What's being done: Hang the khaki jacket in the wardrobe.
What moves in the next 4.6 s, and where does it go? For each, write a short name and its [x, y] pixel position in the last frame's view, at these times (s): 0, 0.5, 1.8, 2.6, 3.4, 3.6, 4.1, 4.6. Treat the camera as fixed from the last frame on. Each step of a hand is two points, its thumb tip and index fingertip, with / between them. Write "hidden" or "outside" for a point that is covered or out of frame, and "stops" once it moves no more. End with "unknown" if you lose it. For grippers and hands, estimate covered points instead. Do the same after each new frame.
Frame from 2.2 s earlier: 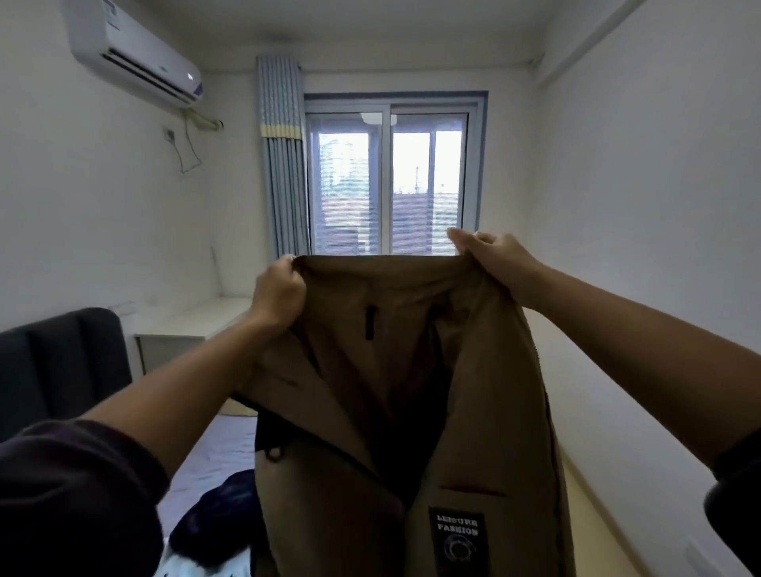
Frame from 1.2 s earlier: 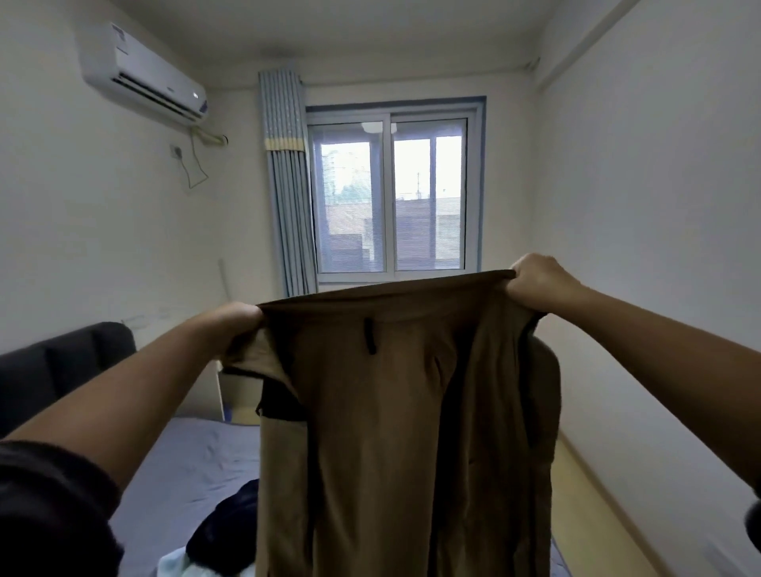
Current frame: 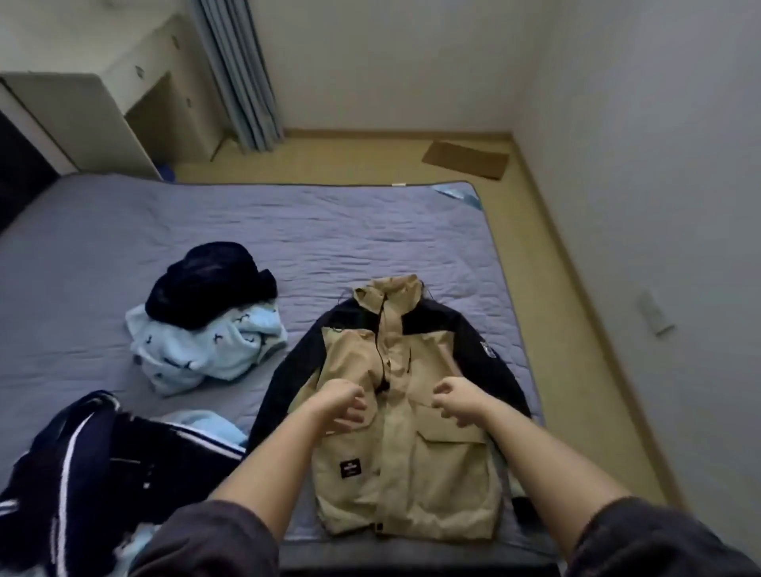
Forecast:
left hand: [361, 393]/[364, 399] [369, 535]/[376, 539] [388, 501]/[387, 509] [389, 492]/[386, 491] [396, 476]/[394, 487] [396, 478]/[394, 491] [396, 481]/[395, 489] [391, 479]/[388, 482]
right hand: [438, 401]/[434, 400] [417, 545]/[411, 547] [420, 535]/[415, 533] [411, 518]/[413, 514] [412, 498]/[412, 488] stops

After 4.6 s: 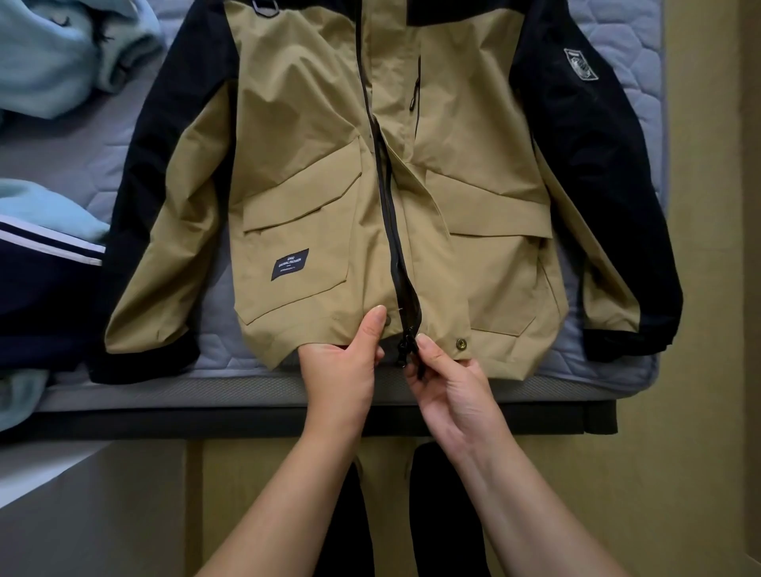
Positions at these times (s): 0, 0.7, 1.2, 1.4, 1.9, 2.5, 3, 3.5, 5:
left hand: [376, 307]/[372, 311] [379, 313]/[376, 314] [374, 310]/[372, 313] [378, 312]/[379, 321] [389, 314]/[392, 326] [409, 306]/[413, 333] [417, 309]/[411, 339] [423, 312]/[416, 353] [385, 335]/[365, 383]
right hand: [414, 341]/[418, 321] [409, 344]/[416, 325] [407, 343]/[413, 324] [408, 341]/[417, 322] [422, 335]/[416, 317] [442, 337]/[419, 316] [442, 331]/[437, 307] [444, 327]/[444, 307] [403, 361]/[423, 350]

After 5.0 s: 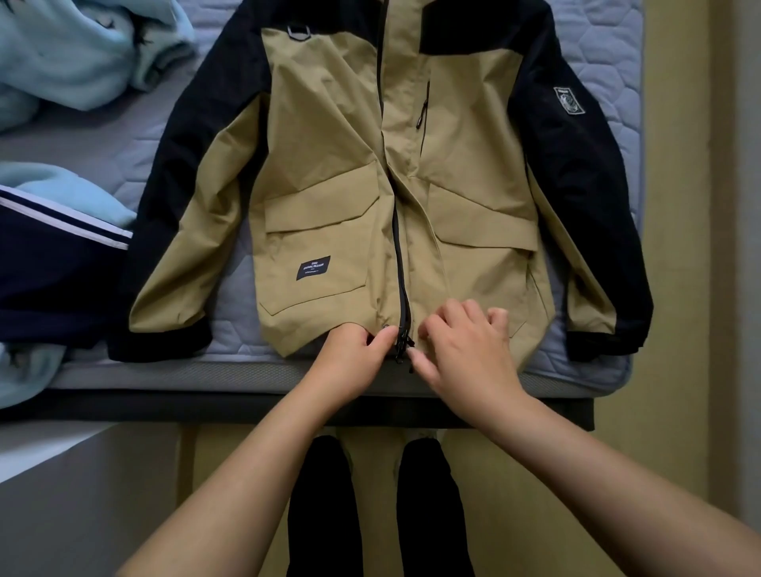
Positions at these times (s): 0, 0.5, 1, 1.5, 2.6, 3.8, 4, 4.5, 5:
left hand: [395, 322]/[376, 364] [386, 330]/[360, 368] [346, 356]/[328, 386] [381, 269]/[348, 271] [392, 213]/[387, 216] [414, 216]/[400, 209] [432, 195]/[417, 197] [428, 206]/[404, 206] [417, 209]/[398, 212]
right hand: [411, 345]/[428, 338] [417, 317]/[416, 321] [447, 213]/[447, 229] [441, 219]/[429, 229] [452, 116]/[443, 129] [441, 174]/[433, 162] [452, 185]/[425, 172] [426, 189]/[427, 169] [468, 82]/[455, 95]

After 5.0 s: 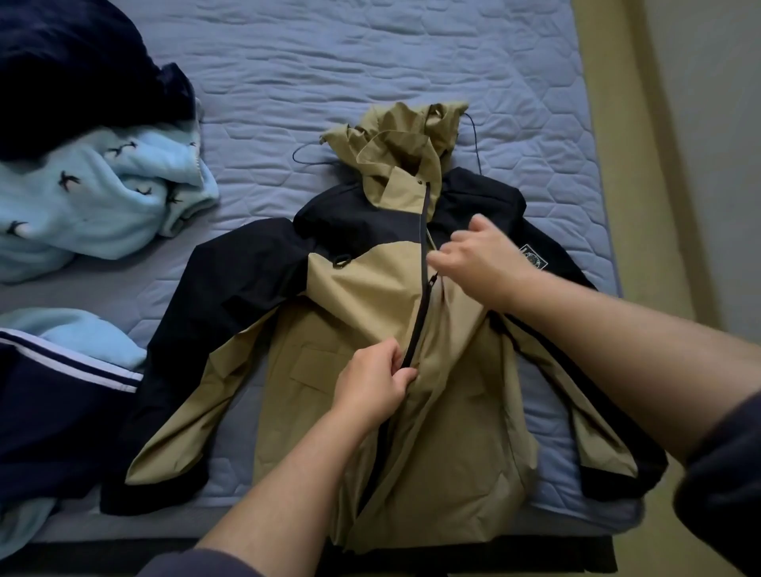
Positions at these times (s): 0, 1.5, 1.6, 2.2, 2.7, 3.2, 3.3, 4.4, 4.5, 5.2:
khaki jacket with black sleeves: [402, 351] [474, 430] [459, 469] hidden hidden hidden hidden hidden hidden hidden
left hand: [414, 364]/[397, 371] [410, 309]/[446, 279] [418, 297]/[466, 299] unknown
right hand: [454, 260]/[443, 267] [532, 232]/[560, 200] [441, 251]/[525, 168] unknown

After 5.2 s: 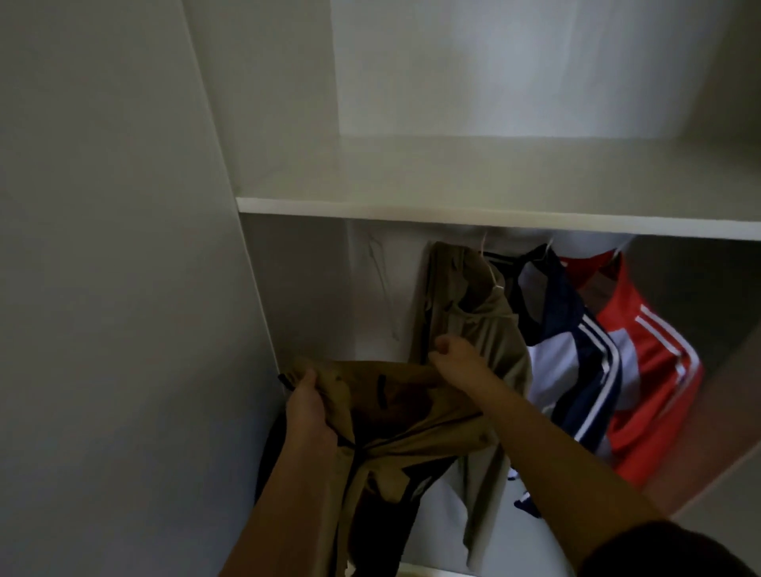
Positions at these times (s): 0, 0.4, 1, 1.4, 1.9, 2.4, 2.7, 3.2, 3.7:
khaki jacket with black sleeves: [369, 476] [373, 427] [366, 448] [368, 505] [393, 545] [388, 550] [370, 541] outside [439, 562]
white wire hanger: [380, 276] [386, 284] [394, 283] [433, 372] [501, 397] [449, 447] [446, 522] [468, 492] [480, 449]
left hand: [313, 367]/[334, 374] [305, 348]/[322, 357] [309, 354]/[327, 361] [324, 371]/[339, 378] [352, 381]/[364, 389] [357, 363]/[374, 369] [311, 350]/[321, 355] [363, 414]/[341, 446] [398, 407]/[393, 430]
right hand: [430, 352]/[434, 342] [384, 297]/[381, 300] [407, 291]/[403, 305] [437, 407]/[440, 429] [514, 366]/[496, 410] [448, 407]/[430, 448] [457, 497]/[453, 549] [453, 473]/[457, 487] [461, 419]/[456, 447]

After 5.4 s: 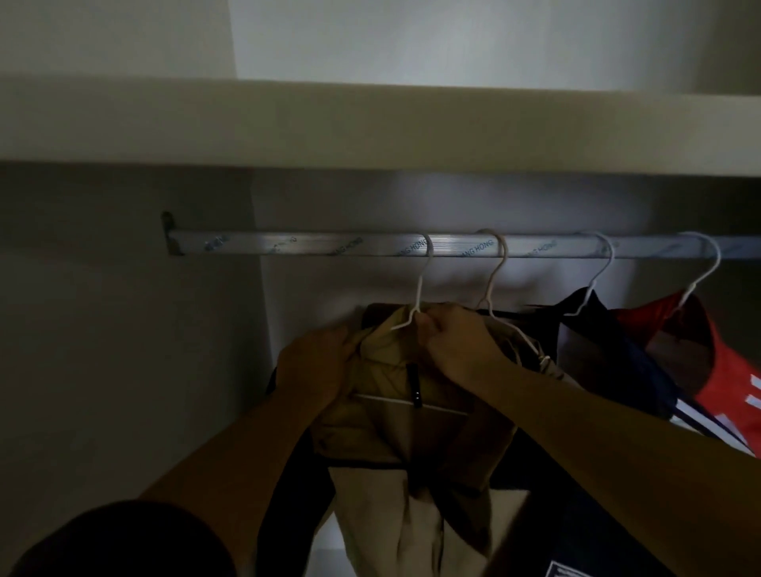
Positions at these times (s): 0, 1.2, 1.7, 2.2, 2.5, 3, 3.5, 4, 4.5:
khaki jacket with black sleeves: [416, 476] [456, 550] [441, 558] [422, 567] [432, 565] [443, 549] [426, 547] [417, 528] [451, 499]
left hand: [349, 333]/[343, 337] [406, 492]/[406, 487] [383, 536]/[382, 570] [354, 549]/outside [387, 556]/[370, 527] [400, 513]/[392, 496] [390, 512]/[379, 508] [368, 519]/[358, 513] [469, 351]/[440, 347]
right hand: [421, 310]/[422, 334] [482, 480]/[460, 474] [450, 544]/[426, 516] [359, 518]/[354, 506] [381, 488]/[391, 490] [406, 445]/[400, 457] [390, 436]/[389, 452] [391, 383]/[379, 391] [504, 433]/[520, 449]

